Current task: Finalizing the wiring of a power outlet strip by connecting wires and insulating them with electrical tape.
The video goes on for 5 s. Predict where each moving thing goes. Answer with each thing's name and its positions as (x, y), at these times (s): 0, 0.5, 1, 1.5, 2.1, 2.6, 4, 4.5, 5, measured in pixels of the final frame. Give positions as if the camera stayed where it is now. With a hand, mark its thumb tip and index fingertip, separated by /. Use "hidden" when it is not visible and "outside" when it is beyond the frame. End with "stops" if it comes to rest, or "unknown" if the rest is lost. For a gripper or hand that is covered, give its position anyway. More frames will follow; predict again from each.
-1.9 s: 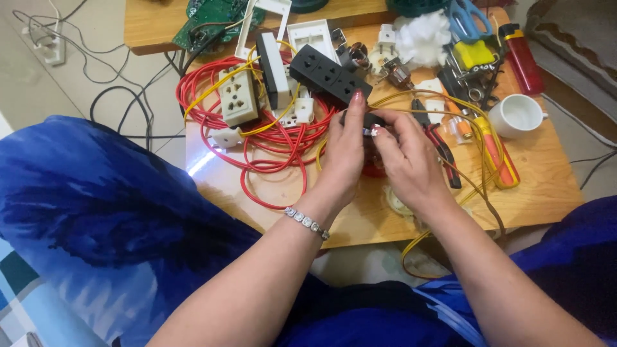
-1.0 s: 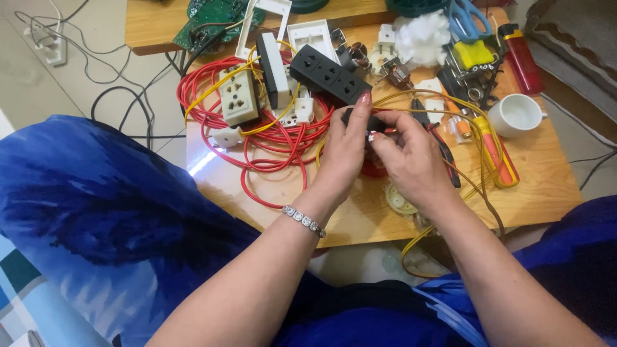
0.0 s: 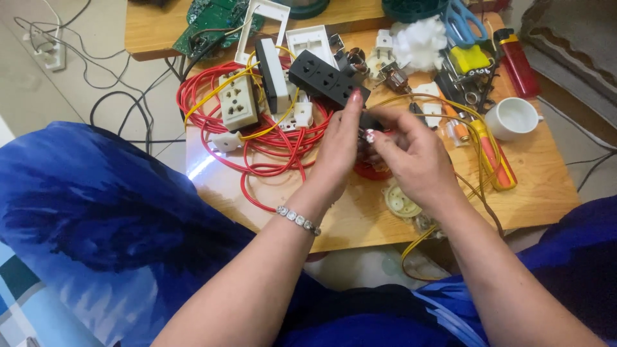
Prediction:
black electrical tape roll: (366, 126) (364, 133) (364, 134) (362, 136) (360, 141) (357, 146) stops
left hand: (363, 89)/(367, 114) (366, 96)/(372, 131) (364, 105)/(371, 135) (364, 98)/(356, 136) (369, 103)/(351, 140) (358, 122)/(362, 120) (369, 108)/(349, 148) (365, 107)/(346, 147) (364, 106)/(349, 144)
right hand: (379, 140)/(372, 116) (362, 139)/(372, 129) (361, 143)/(369, 116) (361, 142)/(367, 122) (361, 142)/(369, 125) (359, 147)/(368, 135) stops

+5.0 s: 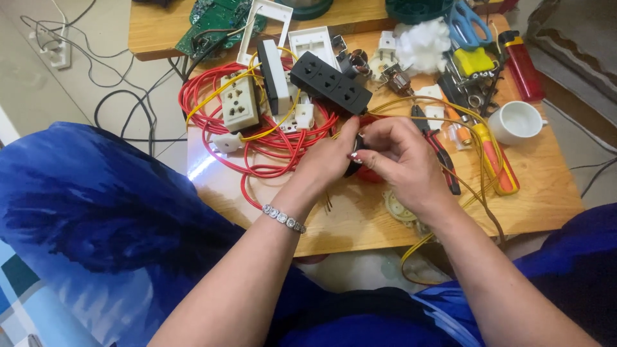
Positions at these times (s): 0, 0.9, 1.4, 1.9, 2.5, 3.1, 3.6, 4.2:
black electrical tape roll: (356, 154) (355, 154) (348, 151) (342, 151) (344, 157) (362, 125) (381, 118) (382, 127)
left hand: (366, 113)/(351, 150) (368, 113)/(348, 151) (354, 113)/(335, 150) (352, 117)/(326, 148) (352, 123)/(326, 154) (351, 103)/(358, 112) (386, 126)/(376, 121) (387, 142)/(382, 114)
right hand: (357, 154)/(367, 139) (355, 154)/(364, 141) (364, 145)/(356, 136) (366, 156)/(357, 148) (363, 161)/(361, 159) (397, 129)/(388, 120) (406, 120)/(399, 110) (410, 124)/(401, 113)

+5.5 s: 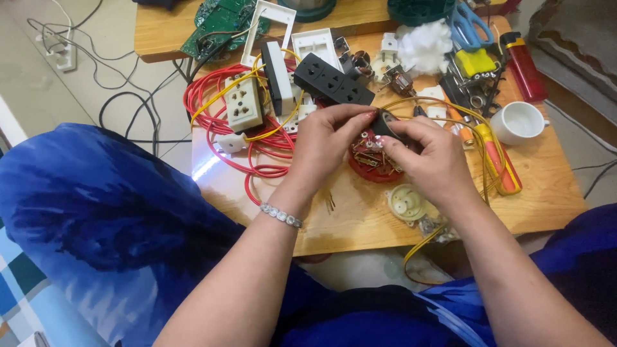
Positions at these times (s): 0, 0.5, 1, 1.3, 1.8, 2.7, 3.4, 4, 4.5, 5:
black electrical tape roll: (393, 130) (388, 128) (377, 107) (376, 124) (373, 126) (366, 134) (366, 139) stops
left hand: (373, 118)/(378, 110) (362, 115)/(367, 109) (389, 119)/(379, 91) (395, 137)/(381, 113) (395, 137)/(382, 114) (364, 106)/(366, 132) (366, 112)/(367, 136) (374, 110)/(373, 132) stops
right hand: (382, 142)/(384, 132) (379, 145)/(380, 130) (388, 133)/(376, 127) (406, 123)/(399, 112) (403, 127)/(397, 118) (365, 144)/(375, 126) (360, 146)/(376, 146) (364, 145)/(382, 129) stops

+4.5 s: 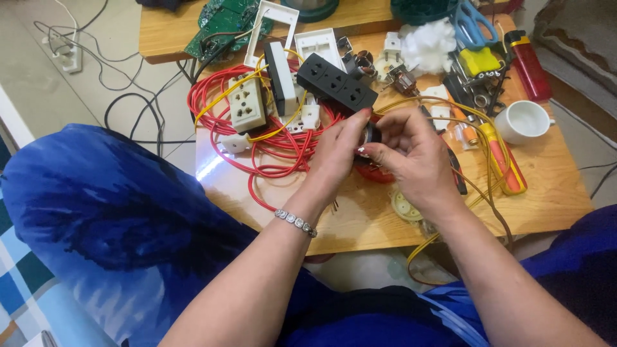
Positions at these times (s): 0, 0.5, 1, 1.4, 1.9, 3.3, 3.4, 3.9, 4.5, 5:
black electrical tape roll: (368, 140) (369, 139) (366, 139) (367, 140) (366, 138) (373, 111) (373, 112) (368, 119) stops
left hand: (371, 110)/(372, 131) (371, 112)/(371, 131) (368, 112)/(370, 133) (368, 113)/(370, 138) (368, 110)/(369, 136) (372, 115)/(372, 113) (376, 119)/(373, 114) (378, 134)/(372, 121) stops
right hand: (363, 144)/(381, 126) (364, 143)/(382, 128) (364, 143)/(381, 131) (363, 144)/(379, 127) (364, 143)/(379, 134) (399, 119)/(394, 112) (403, 117)/(394, 109) (397, 126)/(389, 120) (396, 125)/(395, 122) (404, 125)/(393, 118)

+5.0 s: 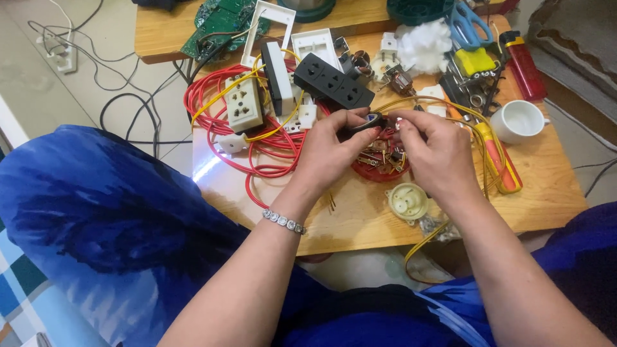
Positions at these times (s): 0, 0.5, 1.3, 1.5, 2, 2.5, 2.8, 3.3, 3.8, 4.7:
black electrical tape roll: (364, 123) (362, 128) (359, 129) (358, 133) (361, 120) (361, 121) (362, 123) (370, 120) (372, 127) (399, 127)
left hand: (375, 134)/(369, 127) (376, 140)/(370, 132) (371, 137)/(366, 130) (370, 143)/(365, 134) (371, 128)/(369, 123) (372, 132)/(365, 123) (373, 132)/(367, 126) (372, 128)/(371, 123) (380, 139)/(375, 132) (389, 155)/(381, 135)
right hand: (402, 127)/(391, 120) (391, 128)/(387, 125) (390, 128)/(381, 122) (387, 131)/(383, 127) (402, 114)/(390, 116) (392, 121)/(383, 118) (392, 122)/(390, 116) (408, 111)/(396, 111) (391, 119)/(391, 115) (394, 130)/(401, 128)

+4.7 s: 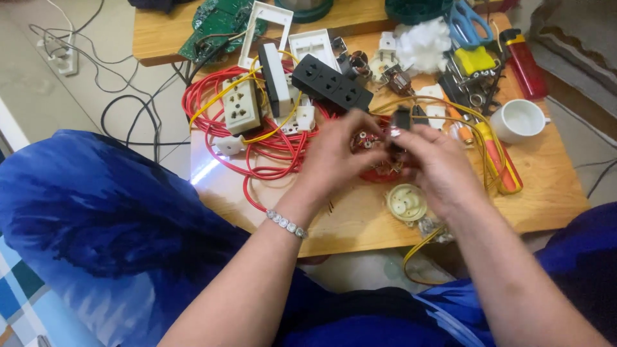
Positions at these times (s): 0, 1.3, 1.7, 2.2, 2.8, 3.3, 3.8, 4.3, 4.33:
black electrical tape roll: (399, 130) (387, 134) (385, 137) (391, 133) (390, 139) (392, 138) (395, 142) (385, 149) (385, 148)
black power outlet strip: (332, 84) (325, 95) stops
left hand: (389, 158)/(381, 138) (383, 110)/(378, 106) (385, 115)/(379, 107) (389, 114)/(382, 109) (390, 120)/(391, 117) (393, 120)/(393, 113) (393, 111)/(396, 110) (393, 118)/(394, 116) (391, 120)/(393, 117)
right hand: (394, 133)/(400, 131) (384, 143)/(380, 137) (381, 150)/(380, 139) (389, 144)/(385, 139) (387, 150)/(381, 140) (389, 147)/(384, 138) (400, 140)/(391, 138) (393, 137)/(383, 138) (394, 136)/(383, 139)

